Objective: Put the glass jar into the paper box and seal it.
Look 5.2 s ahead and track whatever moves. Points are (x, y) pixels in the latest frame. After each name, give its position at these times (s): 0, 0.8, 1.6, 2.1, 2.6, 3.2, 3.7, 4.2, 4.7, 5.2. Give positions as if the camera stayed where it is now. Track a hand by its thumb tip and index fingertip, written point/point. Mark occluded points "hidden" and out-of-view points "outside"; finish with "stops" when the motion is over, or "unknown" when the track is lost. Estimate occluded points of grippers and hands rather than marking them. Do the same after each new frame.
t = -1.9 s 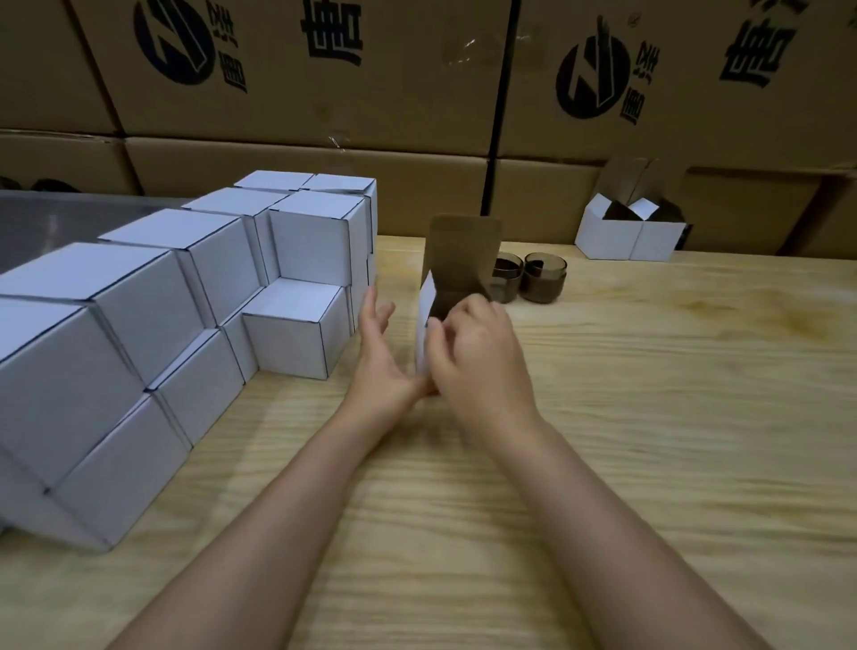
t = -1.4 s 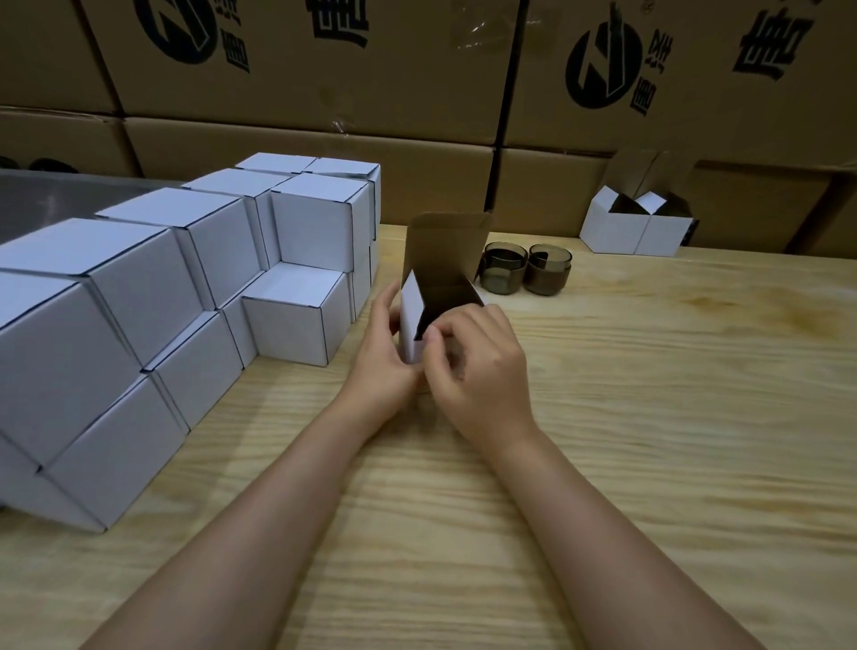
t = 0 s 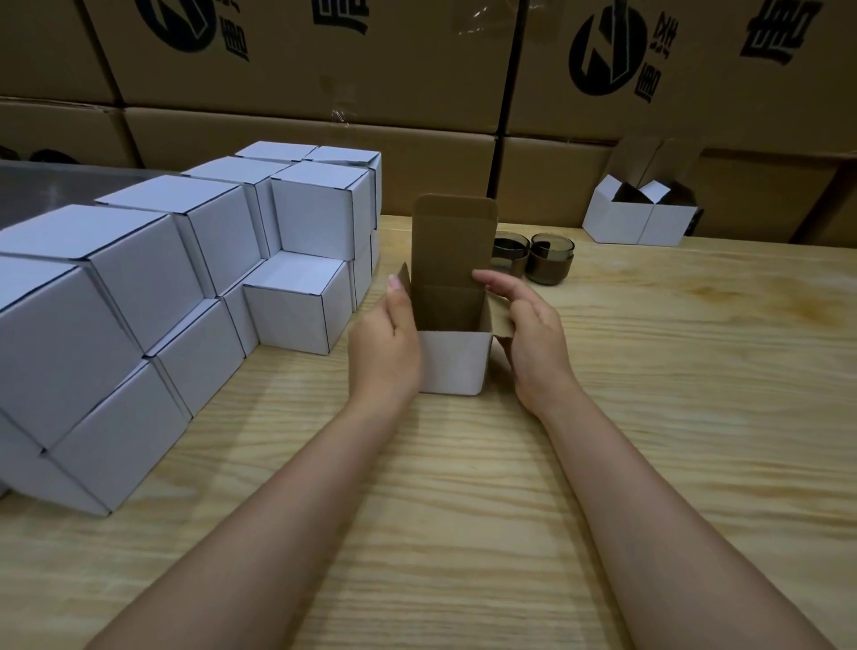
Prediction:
white paper box: (451, 340) (449, 347) (439, 348) (435, 340) (428, 331) (429, 330) (427, 336) stops
smoky brown glass jar: hidden hidden (464, 243) (464, 243) (465, 249) (458, 227) (418, 304) (422, 313) hidden hidden
left hand: (391, 273)/(416, 332) (377, 304)/(412, 282) (442, 368)/(410, 264) (442, 357)/(403, 263) (435, 345)/(396, 258) (436, 348)/(397, 256) (434, 349)/(398, 262) (438, 337)/(379, 242) (397, 303)/(404, 258) (397, 290)/(413, 291)
right hand: (506, 302)/(473, 272) (499, 305)/(466, 268) (490, 303)/(454, 275) (505, 229)/(490, 219) (457, 250)/(457, 254) (463, 221)/(472, 222) (418, 306)/(423, 316) (513, 273)/(507, 251) (444, 311)/(450, 248) (422, 309)/(445, 292)

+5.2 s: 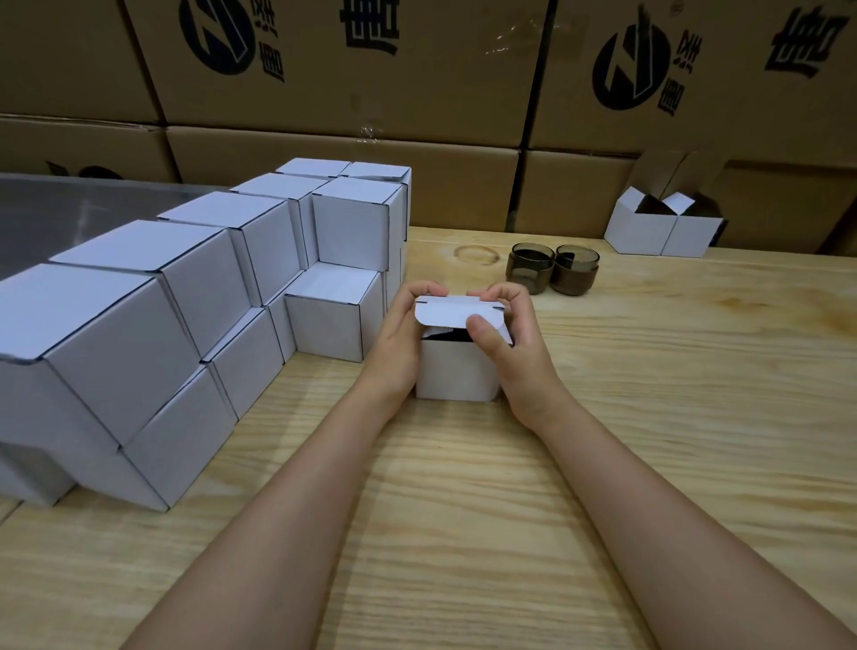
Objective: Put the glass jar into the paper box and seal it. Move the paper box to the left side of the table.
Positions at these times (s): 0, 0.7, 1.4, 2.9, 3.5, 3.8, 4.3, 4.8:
white paper box: (459, 347) (461, 346) (464, 346) (462, 347) (457, 345) (463, 280) (340, 252) (330, 250)
left hand: (431, 301)/(448, 301) (476, 351)/(446, 291) (473, 362)/(446, 288) (465, 328)/(456, 289) (437, 304)/(437, 288) (402, 343)/(413, 323) (431, 364)/(443, 361) (437, 369)/(450, 379)
right hand: (460, 319)/(479, 303) (466, 322)/(473, 304) (472, 328)/(475, 312) (473, 330)/(468, 330) (467, 358)/(469, 325) (465, 298)/(502, 248) (331, 258)/(388, 205) (337, 243)/(401, 193)

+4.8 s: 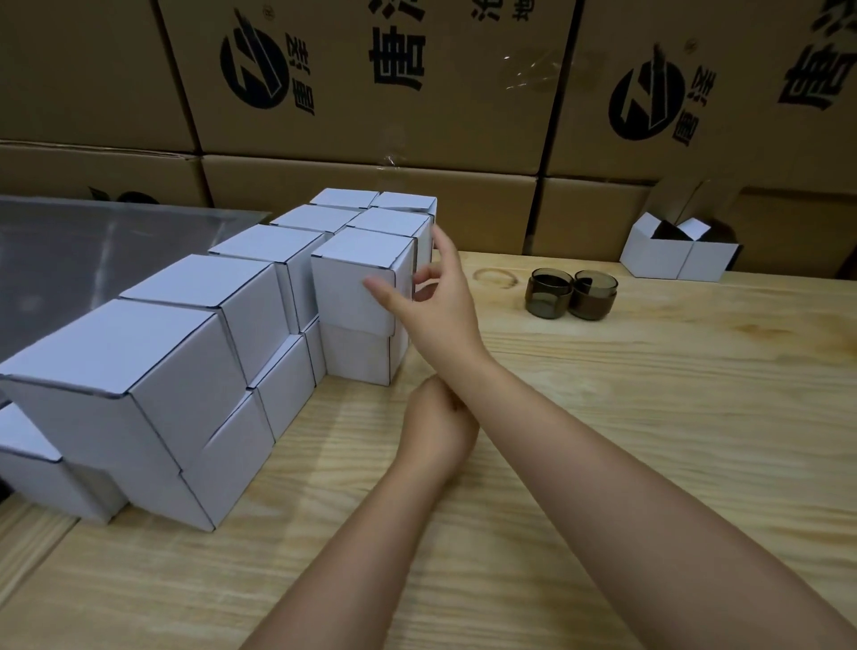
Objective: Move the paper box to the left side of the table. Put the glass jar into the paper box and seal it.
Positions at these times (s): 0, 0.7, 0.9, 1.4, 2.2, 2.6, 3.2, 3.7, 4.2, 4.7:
white paper box: (656, 248) (656, 248) (651, 242) (655, 218) (519, 365) (513, 372) (513, 375) (503, 383) (493, 390) (493, 388)
left hand: (463, 394)/(477, 404) (497, 396)/(503, 400) (498, 392)/(498, 379) (492, 395)/(503, 397) (499, 378)/(452, 309) (524, 404)/(465, 318) (519, 398)/(463, 318) (442, 336)/(457, 396) (428, 354)/(425, 383) (527, 385)/(466, 316)
right hand: (372, 275)/(431, 226) (656, 255)/(651, 256) (651, 255)/(648, 259) (637, 223)/(632, 228) (479, 386)/(478, 395) (533, 339)/(536, 313) (571, 347)/(554, 340) (540, 360)/(517, 302) (522, 339)/(513, 303) (529, 331)/(503, 314)

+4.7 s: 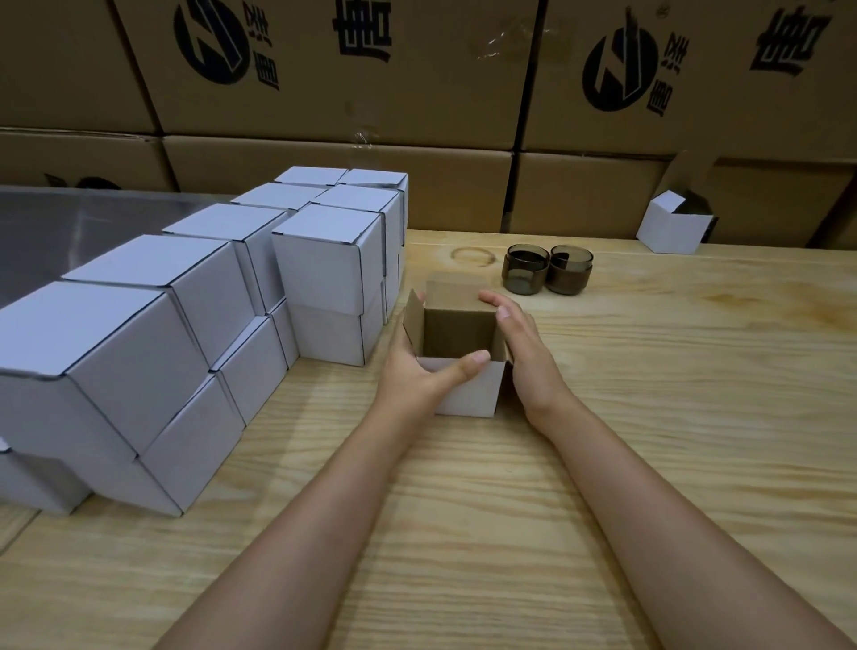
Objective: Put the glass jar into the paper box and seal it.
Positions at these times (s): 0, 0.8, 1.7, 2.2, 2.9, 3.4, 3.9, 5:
white paper box: (462, 362) (475, 344) (471, 345) (466, 343) (463, 342) (469, 346) (472, 350) (477, 354)
smoky brown glass jar: (525, 269) (525, 269) (516, 304) (527, 327) (545, 330) (558, 248) (477, 317) hidden
left hand: (496, 358)/(437, 292) (495, 366)/(433, 291) (481, 377)/(430, 293) (478, 375)/(427, 296) (471, 373)/(428, 294) (471, 375)/(437, 302) (475, 375)/(442, 301) (493, 364)/(473, 301)
right hand: (500, 305)/(475, 290) (511, 305)/(484, 298) (525, 304)/(510, 288) (522, 324)/(534, 334) (527, 313)/(551, 287) (558, 230)/(532, 199) (487, 325)/(440, 300) (497, 315)/(490, 293)

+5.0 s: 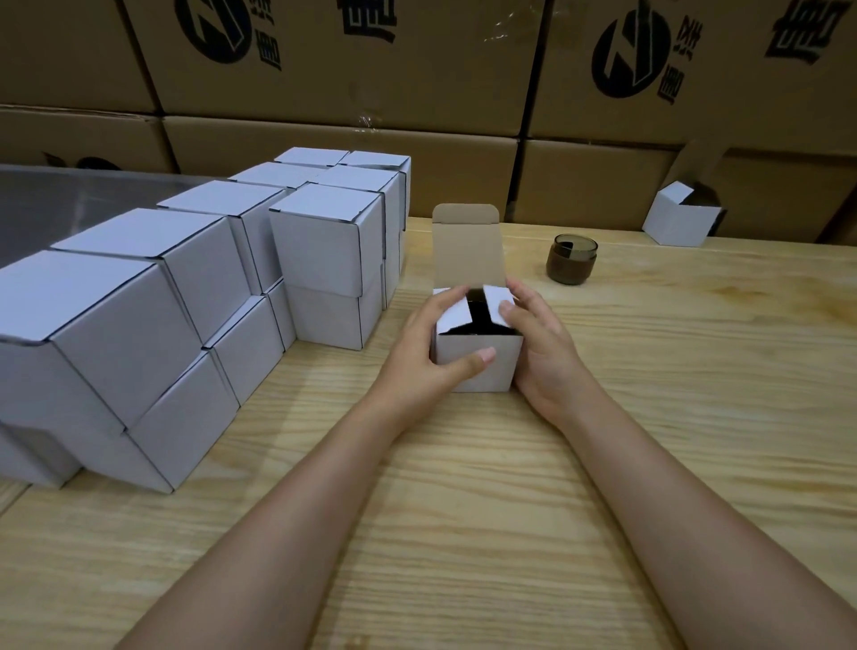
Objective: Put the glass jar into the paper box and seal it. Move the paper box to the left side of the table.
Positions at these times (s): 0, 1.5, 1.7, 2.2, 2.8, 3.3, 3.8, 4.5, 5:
white paper box: (477, 339) (475, 339) (476, 339) (471, 339) (468, 349) (332, 359) (315, 346) stops
left hand: (493, 349)/(473, 285) (464, 337)/(429, 317) (465, 338)/(431, 318) (447, 316)/(433, 310) (465, 323)/(451, 326) (311, 350)/(298, 363) (362, 351)/(352, 312) (516, 373)/(507, 333) (514, 386)/(493, 381)
right hand: (498, 300)/(492, 278) (480, 325)/(489, 308) (482, 328)/(492, 313) (489, 322)/(485, 332) (494, 341)/(479, 317) (341, 362)/(372, 309) (351, 352)/(376, 300) (644, 259)/(661, 234) (662, 240)/(669, 229)

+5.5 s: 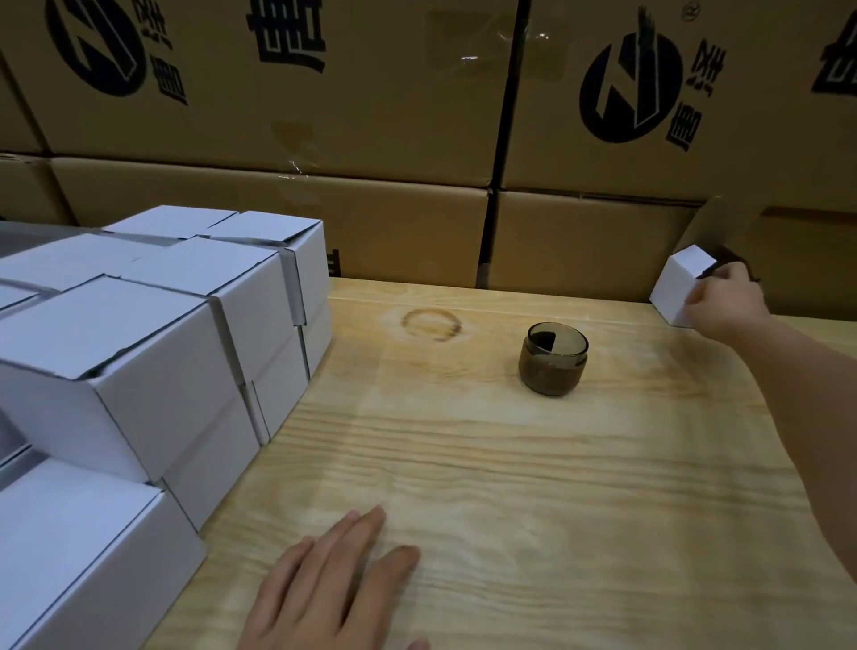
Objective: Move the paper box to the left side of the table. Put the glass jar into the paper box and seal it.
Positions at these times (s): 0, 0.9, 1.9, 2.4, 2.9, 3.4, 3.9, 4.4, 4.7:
white paper box: (699, 285) (611, 475) (349, 580) (374, 578) (344, 619) (343, 617) (354, 628) (349, 634) (365, 634)
left hand: (453, 626)/(410, 598) (443, 641)/(398, 481) (392, 552)/(324, 429) (360, 528)/(346, 460) (275, 495)/(289, 542) (269, 497)/(305, 468) (347, 522)/(313, 462) (360, 569)/(315, 463) outside/(283, 432)
right hand: (697, 303)/(703, 301) (568, 475)/(568, 476) (417, 480)/(428, 451) (518, 507)/(494, 449) (484, 518)/(449, 497) (471, 531)/(400, 456) (443, 496)/(403, 433) (447, 442)/(399, 445) (450, 439)/(412, 428)

